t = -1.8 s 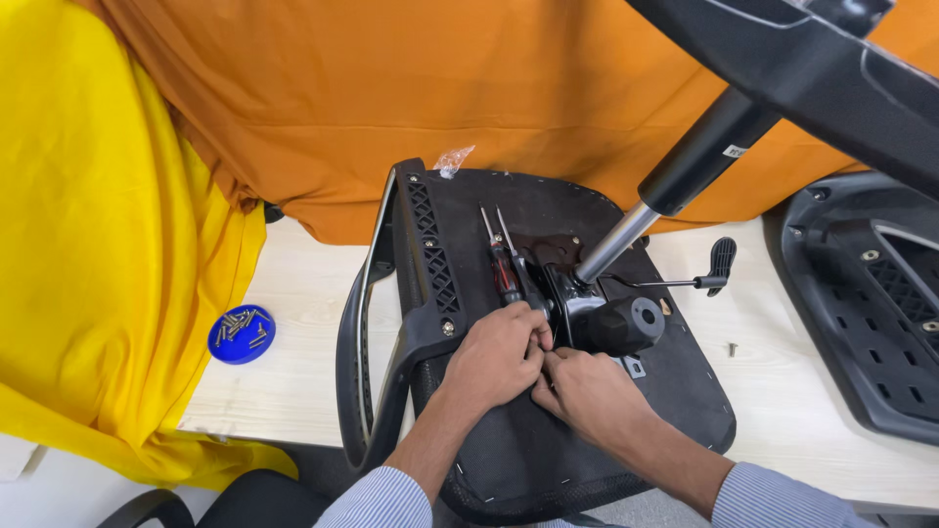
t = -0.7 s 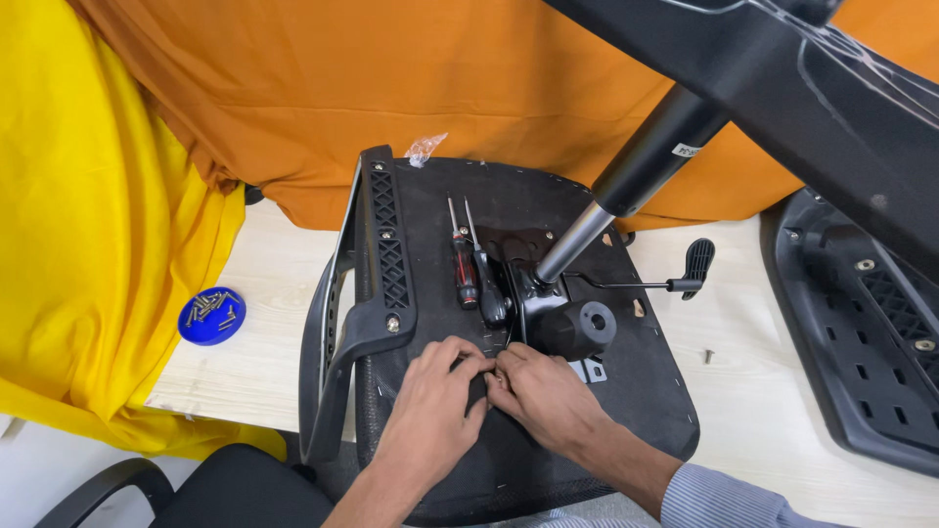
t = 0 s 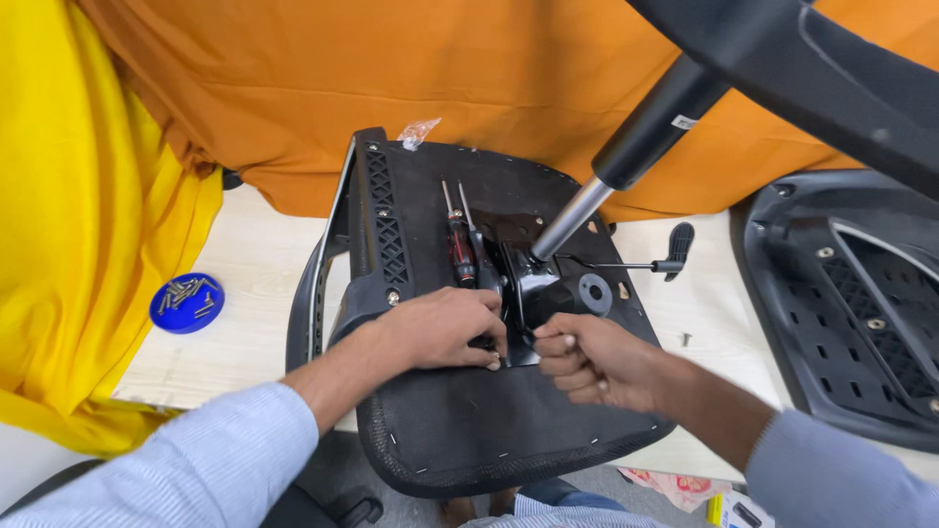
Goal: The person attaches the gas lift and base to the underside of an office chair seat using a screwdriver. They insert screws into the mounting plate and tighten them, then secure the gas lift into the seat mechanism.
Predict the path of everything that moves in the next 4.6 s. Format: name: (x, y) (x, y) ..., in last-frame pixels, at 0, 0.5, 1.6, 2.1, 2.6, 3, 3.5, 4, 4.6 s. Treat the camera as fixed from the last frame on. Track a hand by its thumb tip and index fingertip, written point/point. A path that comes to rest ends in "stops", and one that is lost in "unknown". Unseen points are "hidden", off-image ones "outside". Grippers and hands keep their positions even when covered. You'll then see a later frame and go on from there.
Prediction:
small metal screw: hidden hidden (512, 348) (506, 349) (510, 335) (501, 332) (498, 334) stops
left hand: (495, 368)/(499, 355) (510, 359)/(494, 328) (499, 360)/(490, 336) (500, 365)/(491, 338) (499, 357)/(504, 323) (506, 347)/(507, 316) (500, 365)/(502, 312) (496, 261)/(491, 294) (494, 300)/(483, 327)
right hand: (540, 328)/(580, 346) (524, 328)/(557, 354) (517, 355)/(527, 378) (513, 347)/(526, 380) (515, 341)/(517, 357) (506, 338)/(516, 355) (494, 341)/(515, 347) (548, 294)/(563, 327) (533, 311)/(548, 353)

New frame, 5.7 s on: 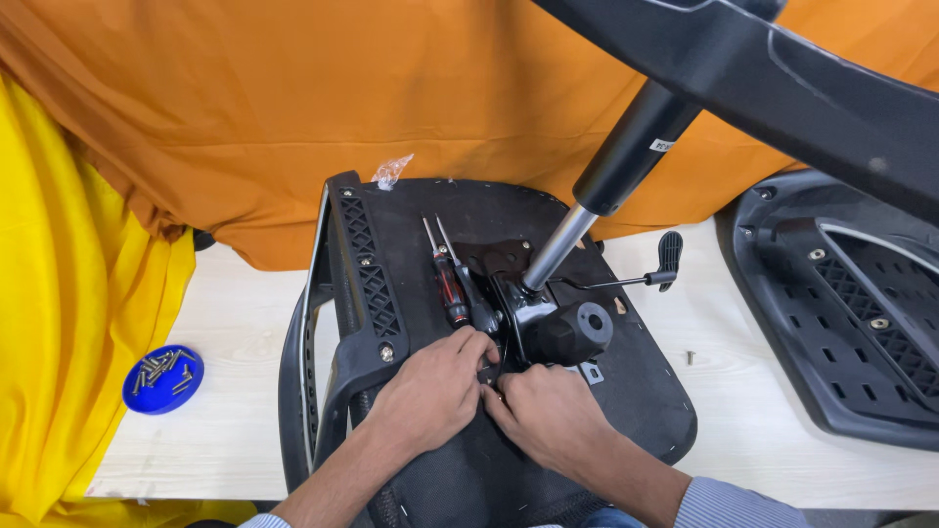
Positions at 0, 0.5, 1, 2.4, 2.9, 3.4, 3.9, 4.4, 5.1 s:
red and black handled screwdriver: (449, 285) (449, 285) (449, 285) (620, 373) (588, 366) (589, 364) (576, 374) (508, 397) (510, 392)
small metal screw: hidden (488, 379) hidden (508, 405) (508, 408) (505, 403) stops
left hand: (473, 379)/(482, 360) (490, 393)/(505, 378) (506, 419)/(501, 397) (506, 409)/(505, 390) (509, 404)/(498, 390) (509, 405)/(502, 392) (509, 405)/(500, 385) (505, 412)/(491, 382) (505, 412)/(491, 383)
right hand: (491, 393)/(518, 410) (501, 410)/(530, 409) (529, 413)/(554, 440) (598, 375)/(605, 362) (571, 372)/(570, 348) (583, 368)/(584, 352) (552, 372)/(558, 348) (507, 360)/(507, 347) (531, 373)/(519, 357)

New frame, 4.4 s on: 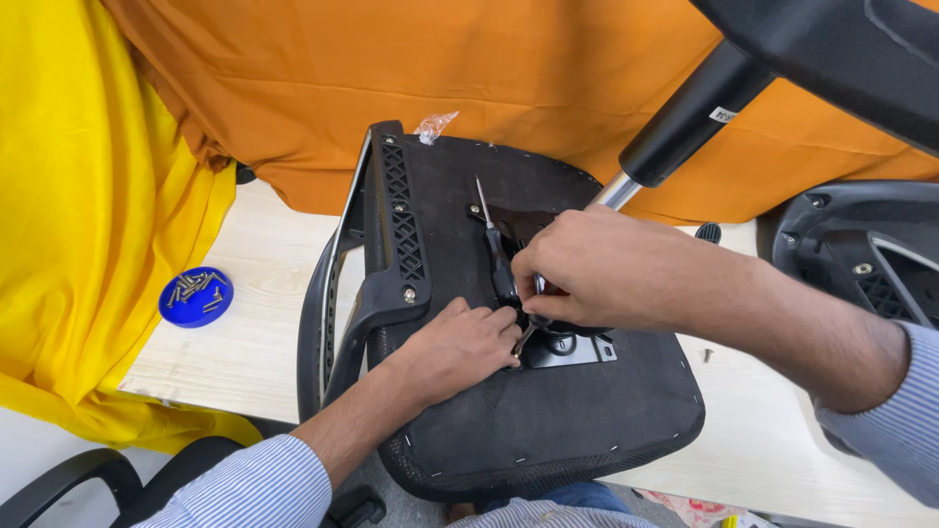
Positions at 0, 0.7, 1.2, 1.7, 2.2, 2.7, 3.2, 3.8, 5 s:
red and black handled screwdriver: (540, 311) (544, 305) (582, 280) (469, 233) (501, 272) stops
black handled screwdriver: (499, 255) (499, 255) (499, 255) (499, 255) (505, 244) (508, 220) (672, 334) (642, 344) (587, 313)
left hand: (516, 368)/(506, 340) (515, 368)/(505, 340) (518, 365)/(507, 342) (514, 359)/(516, 346) (524, 356)/(511, 352) (518, 361)/(527, 337) (517, 365)/(504, 336) (520, 364)/(528, 334) (521, 361)/(520, 331)
right hand: (530, 308)/(531, 298) (550, 325)/(541, 310) (586, 306)/(587, 291) (466, 241)/(472, 232) (488, 243)/(497, 225) (499, 219)/(513, 235) (668, 334)/(678, 350) (623, 340)/(641, 336) (587, 313)/(603, 299)

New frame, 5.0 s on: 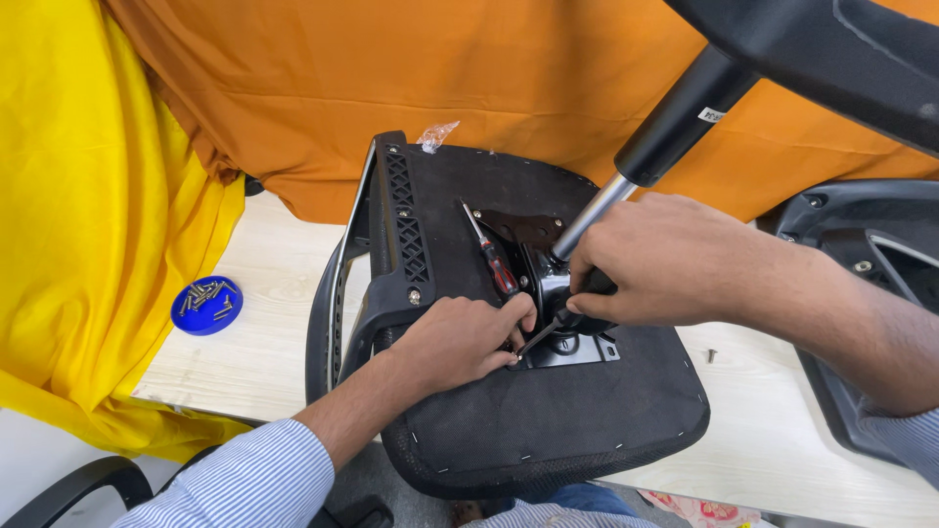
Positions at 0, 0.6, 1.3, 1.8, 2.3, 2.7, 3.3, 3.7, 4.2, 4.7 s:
red and black handled screwdriver: (494, 264) (494, 264) (494, 264) (494, 264) (494, 264) (494, 264) (494, 264) (494, 264) (494, 264) (487, 246)
black handled screwdriver: (580, 305) (572, 296) (617, 223) (480, 289) (479, 271) (479, 271) (479, 271) (497, 283) (475, 273) (530, 259)
small metal screw: (515, 356) (519, 353) (494, 314) (475, 282) (449, 286) (554, 312) (670, 342) (720, 355) (707, 348) (684, 336)
left hand: (521, 359)/(519, 330) (528, 364)/(513, 341) (497, 318)/(482, 286) (462, 281)/(438, 268) (440, 279)/(421, 257) (424, 293)/(420, 270) (510, 302)/(509, 265) (529, 351)/(499, 262) (512, 292)/(474, 251) (492, 259)/(470, 240)
right hand: (583, 309)/(598, 295) (601, 323)/(570, 282) (608, 235)/(612, 217) (476, 323)/(484, 286) (453, 299)/(448, 287) (450, 340)/(444, 333) (708, 357)/(700, 333) (713, 368)/(702, 357) (583, 268)/(584, 260) (517, 257)/(510, 250)

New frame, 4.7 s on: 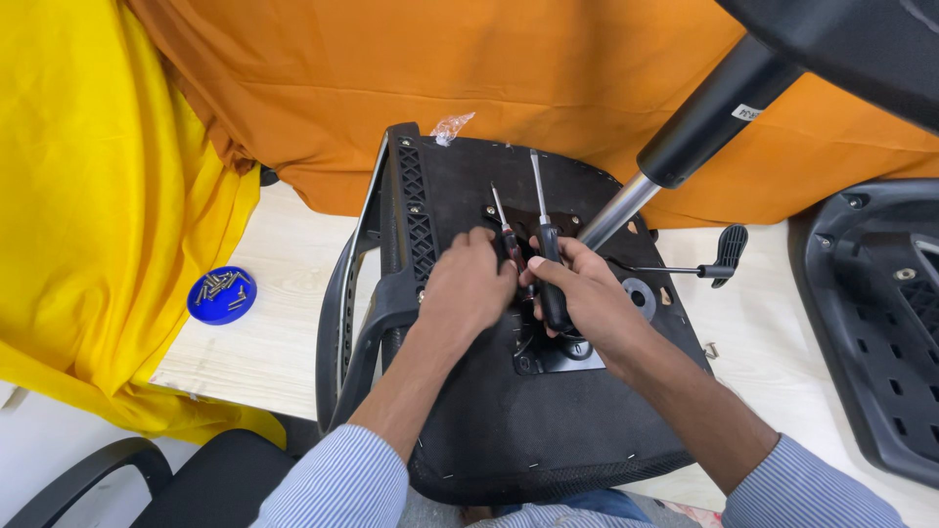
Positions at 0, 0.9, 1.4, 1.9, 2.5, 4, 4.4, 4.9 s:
red and black handled screwdriver: (512, 249) (411, 207) (297, 303) stops
black handled screwdriver: (552, 261) (549, 286) (519, 293) (518, 291) (520, 297) (561, 201) (564, 197) (558, 175)
black office chair seat with gas lift and base: (546, 309) (546, 309) (546, 309) (546, 309) (544, 310) (560, 323) stops
left hand: (511, 259)/(489, 239) (407, 209)/(403, 205) (308, 310)/(288, 310) (331, 255)/(315, 241) (429, 223)/(387, 249) (494, 225)/(502, 220) (497, 221)/(501, 218) (489, 223)/(500, 212)
right hand: (538, 259)/(529, 250) (551, 269)/(524, 272) (509, 307)/(507, 278) (511, 308)/(515, 276) (516, 316)/(520, 289) (587, 217)/(555, 201) (586, 213)/(558, 196) (548, 186)/(561, 148)

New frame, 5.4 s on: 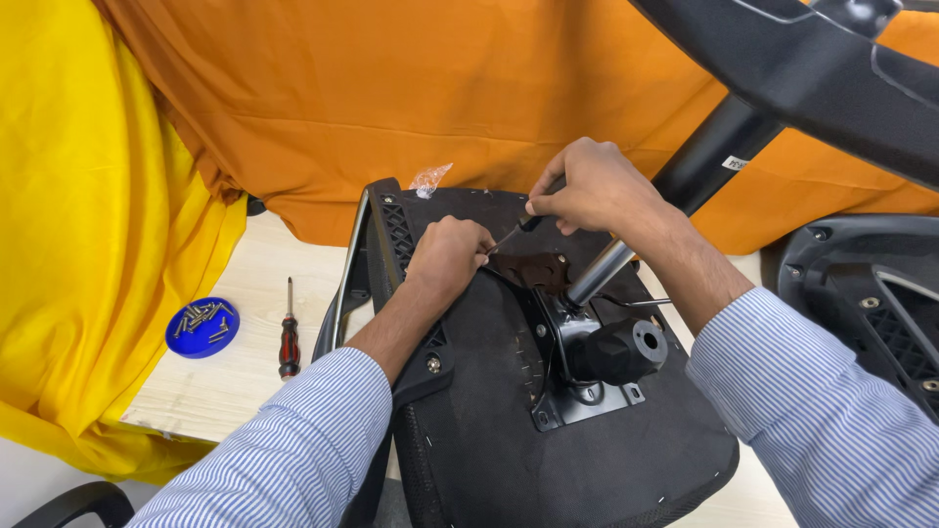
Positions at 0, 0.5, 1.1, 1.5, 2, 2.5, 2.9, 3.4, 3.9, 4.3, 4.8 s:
black handled screwdriver: (543, 207) (538, 201) (541, 196) (534, 184) (539, 183) (542, 192) (543, 191) (548, 196) (493, 244) (303, 293) (311, 325)
left hand: (486, 259)/(492, 249) (489, 258)/(492, 246) (468, 248)/(485, 231) (467, 243)/(492, 235) (470, 243)/(493, 227) (474, 250)/(481, 243) (488, 256)/(488, 248) (461, 245)/(468, 217) (470, 228)/(505, 232) (308, 291)/(307, 277) (289, 340)/(275, 323)
right hand: (533, 208)/(545, 208) (535, 200)/(549, 197) (531, 188)/(556, 175) (528, 204)/(540, 181) (532, 188)/(537, 168) (536, 174)/(557, 165) (540, 201)/(534, 179) (544, 200)/(546, 180) (497, 256)/(497, 236) (458, 361)/(455, 350) (458, 338)/(454, 339)

